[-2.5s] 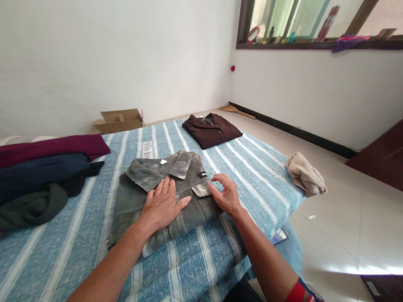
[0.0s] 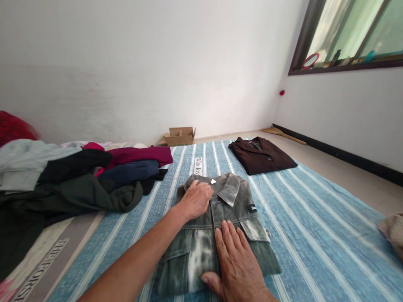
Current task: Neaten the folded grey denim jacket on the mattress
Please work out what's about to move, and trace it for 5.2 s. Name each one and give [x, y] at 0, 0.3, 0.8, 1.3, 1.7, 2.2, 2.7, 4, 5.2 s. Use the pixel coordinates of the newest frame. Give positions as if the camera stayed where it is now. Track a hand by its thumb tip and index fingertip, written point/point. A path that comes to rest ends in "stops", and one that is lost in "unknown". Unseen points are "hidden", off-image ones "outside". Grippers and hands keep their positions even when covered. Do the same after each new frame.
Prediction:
left hand: [207, 198]/[211, 199] [207, 195]/[207, 198] [212, 187]/[208, 194] [228, 190]/[219, 195] [226, 193]/[220, 196] [229, 193]/[222, 195] [226, 189]/[222, 194] [223, 192]/[223, 191] [224, 191]/[223, 188]

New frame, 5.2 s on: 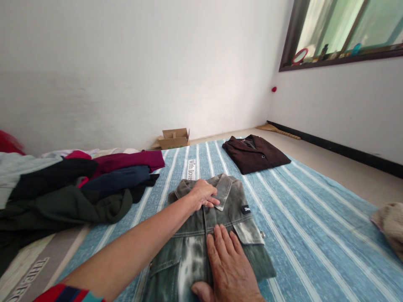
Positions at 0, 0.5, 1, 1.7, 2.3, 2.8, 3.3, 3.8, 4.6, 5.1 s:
left hand: [218, 194]/[216, 191] [217, 197]/[219, 194] [214, 199]/[217, 192] [213, 201]/[215, 192] [213, 201]/[212, 189] [211, 200]/[212, 192] [215, 206]/[213, 205] [215, 206]/[215, 204] [215, 199]/[217, 198] [217, 194]/[220, 189]
right hand: [189, 291]/[207, 238] [190, 297]/[207, 239] [227, 191]/[214, 190] [222, 194]/[214, 196] [223, 195]/[219, 200] [222, 194]/[218, 198] [221, 195]/[219, 198] [220, 196]/[219, 197] [221, 194]/[218, 196] [222, 188]/[217, 190]

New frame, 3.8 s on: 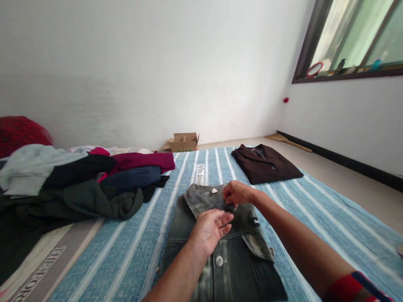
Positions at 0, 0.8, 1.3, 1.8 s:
left hand: [224, 213]/[224, 211] [224, 206]/[226, 205] [227, 201]/[230, 196] [229, 202]/[233, 195]

